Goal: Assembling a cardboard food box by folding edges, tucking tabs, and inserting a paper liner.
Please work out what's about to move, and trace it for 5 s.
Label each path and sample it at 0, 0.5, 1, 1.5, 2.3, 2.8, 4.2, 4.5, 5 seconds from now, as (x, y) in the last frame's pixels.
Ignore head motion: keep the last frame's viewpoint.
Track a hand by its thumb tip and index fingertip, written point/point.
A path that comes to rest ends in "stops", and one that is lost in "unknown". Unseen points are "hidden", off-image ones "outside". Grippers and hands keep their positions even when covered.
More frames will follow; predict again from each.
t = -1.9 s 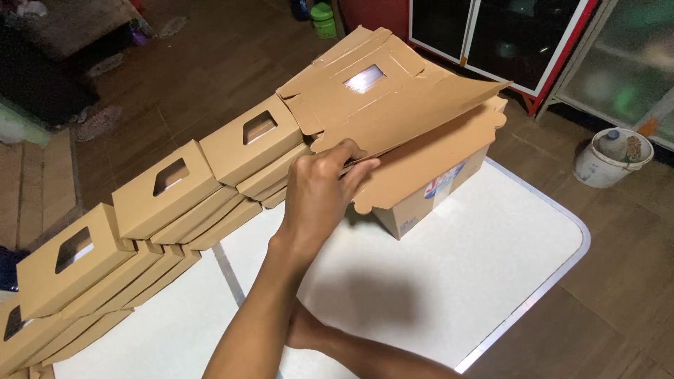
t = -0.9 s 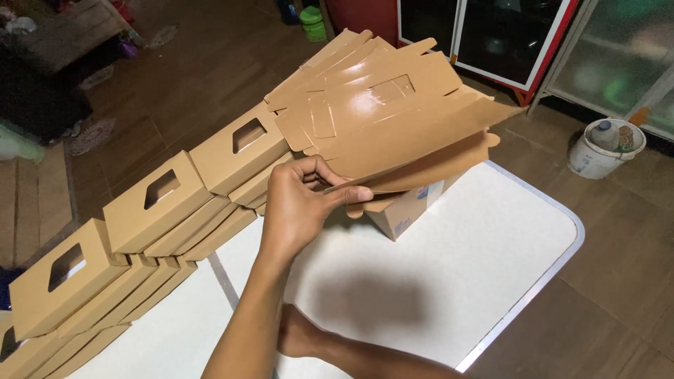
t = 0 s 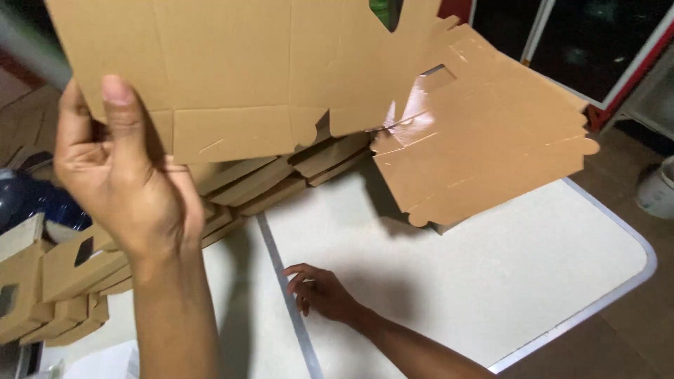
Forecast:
brown cardboard food box blank with window: (253, 63) (239, 334) (257, 306) (258, 289) (266, 288) (250, 294) (260, 323) (262, 318) (267, 319)
left hand: (115, 89)/(95, 66) outside outside (246, 352)/(247, 337) (290, 370)/(282, 346) (269, 364)/(250, 337) (281, 347)/(287, 327) (301, 337)/(305, 301) (308, 339)/(325, 313)
right hand: (293, 287)/(283, 279) (243, 243)/(232, 238) (298, 331)/(288, 303) (305, 323)/(301, 310) (305, 358)/(295, 336) (316, 316)/(312, 287) (296, 353)/(303, 321) (339, 311)/(345, 295) (343, 327)/(351, 323)

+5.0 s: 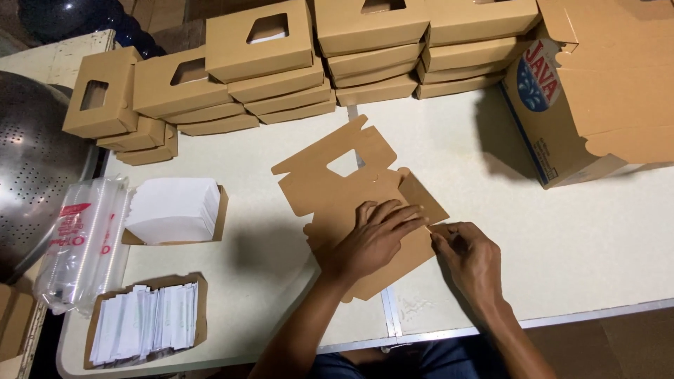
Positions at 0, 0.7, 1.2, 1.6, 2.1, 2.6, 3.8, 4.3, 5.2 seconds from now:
left hand: (394, 237)/(422, 220) (362, 286)/(381, 245) (380, 282)/(386, 261) (403, 249)/(395, 233) (397, 257)/(399, 229) (367, 272)/(368, 245) (368, 246)/(374, 243) (366, 282)/(360, 242) (352, 242)/(357, 232)
right hand: (433, 239)/(441, 238) (443, 238)/(441, 211) (421, 258)/(412, 230) (403, 264)/(407, 241) (403, 266)/(410, 211) (422, 261)/(409, 244) (390, 241)/(383, 229) (388, 247)/(388, 235) (391, 250)/(391, 239)

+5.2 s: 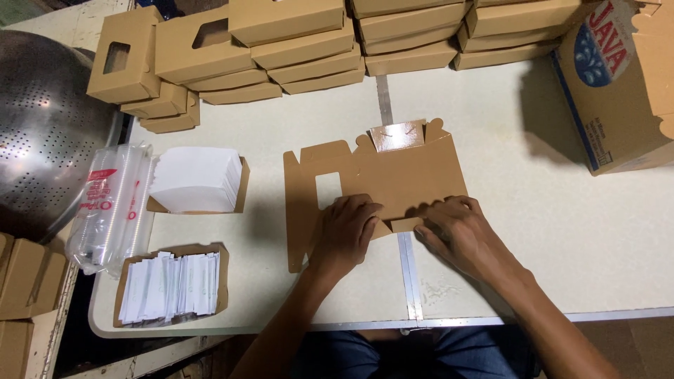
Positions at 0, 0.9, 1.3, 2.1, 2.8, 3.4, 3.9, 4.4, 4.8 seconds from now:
brown cardboard food box blank with window: (373, 192) (380, 196) (373, 208) (369, 217) (388, 236) (394, 239) (400, 191) (410, 167) (408, 170)
left hand: (373, 221)/(379, 210) (371, 175)/(378, 119) (364, 177)/(360, 133) (369, 204)/(363, 183) (337, 218)/(357, 192) (341, 224)/(351, 220) (347, 205)/(342, 208) (352, 186)/(347, 202) (361, 194)/(343, 195)
right hand: (415, 232)/(415, 220) (425, 251)/(419, 247) (433, 254)/(420, 245) (433, 261)/(422, 250) (465, 249)/(450, 225) (452, 243)/(445, 226) (460, 220)/(452, 208) (446, 241)/(444, 212) (437, 221)/(452, 218)

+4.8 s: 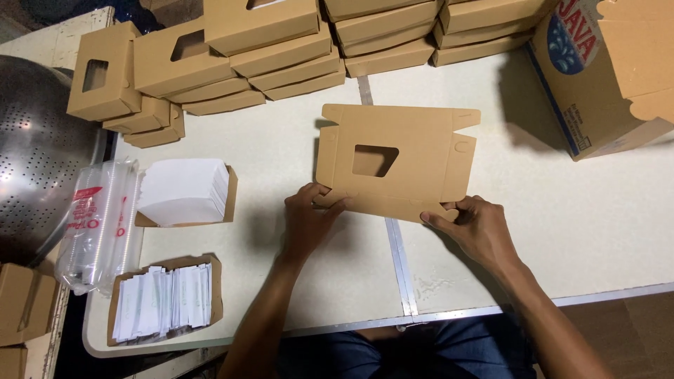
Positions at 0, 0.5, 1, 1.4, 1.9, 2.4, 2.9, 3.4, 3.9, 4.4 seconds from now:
brown cardboard food box blank with window: (394, 168) (389, 171) (388, 176) (388, 174) (383, 166) (383, 174) (387, 187) stops
left hand: (349, 195)/(331, 198) (357, 201)/(313, 164) (366, 209)/(367, 186) (384, 213)/(358, 169) (372, 224)/(351, 161) (371, 226)/(361, 181) (368, 225)/(367, 195) (375, 228)/(377, 222) (368, 225)/(362, 197) (334, 186)/(318, 170)
right hand: (426, 217)/(441, 213) (422, 216)/(465, 178) (406, 220)/(451, 173) (406, 218)/(453, 168) (424, 208)/(462, 157) (427, 214)/(437, 177) (418, 224)/(418, 198) (427, 231)/(423, 224) (418, 243)/(423, 214) (453, 204)/(471, 173)

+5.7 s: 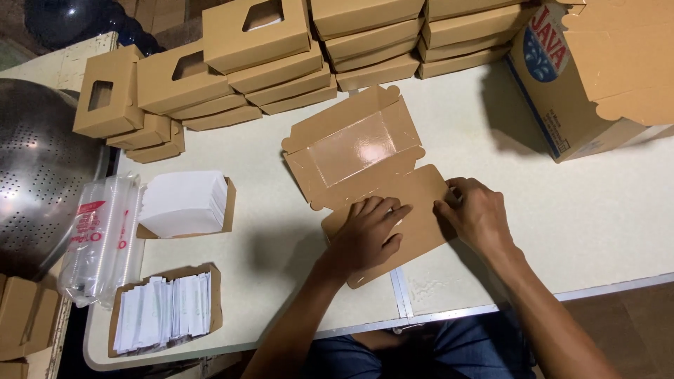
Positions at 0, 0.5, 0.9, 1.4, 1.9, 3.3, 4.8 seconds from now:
left hand: (398, 237)/(409, 210) (400, 197)/(423, 175) (402, 202)/(415, 180) (413, 231)/(418, 189) (419, 233)/(434, 198) (369, 287)/(377, 260) (409, 266)/(407, 245)
right hand: (441, 207)/(448, 189) (425, 216)/(426, 194) (397, 241)/(418, 213) (461, 211)/(471, 212) (451, 231)/(460, 220) (459, 207)/(474, 183) (444, 215)/(437, 199)

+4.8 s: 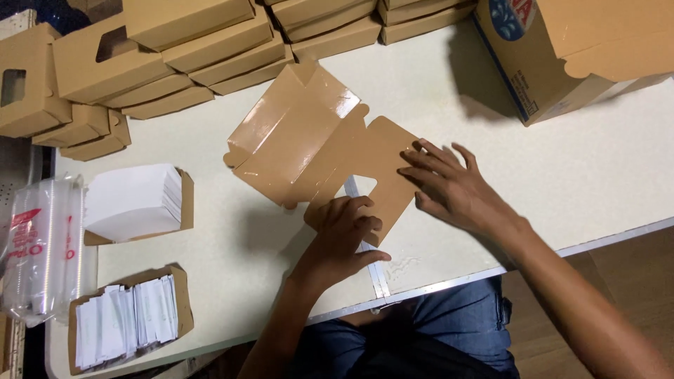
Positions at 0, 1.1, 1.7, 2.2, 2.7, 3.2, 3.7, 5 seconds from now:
brown cardboard food box blank with window: (329, 158) (343, 149) (343, 140) (341, 141) (328, 158) (319, 155) (295, 175) (314, 174)
left hand: (381, 251)/(377, 230) (339, 217)/(349, 213) (349, 219)/(355, 213) (341, 223)/(358, 220) (282, 223)/(285, 213) (325, 231)/(329, 220) (356, 206)/(348, 202) (287, 224)/(310, 197)
right hand: (413, 196)/(405, 180) (390, 193)/(394, 179) (388, 202)/(392, 165) (390, 205)/(394, 165) (389, 208)/(387, 179) (409, 188)/(397, 188) (362, 220)/(356, 204) (414, 150)/(428, 106)

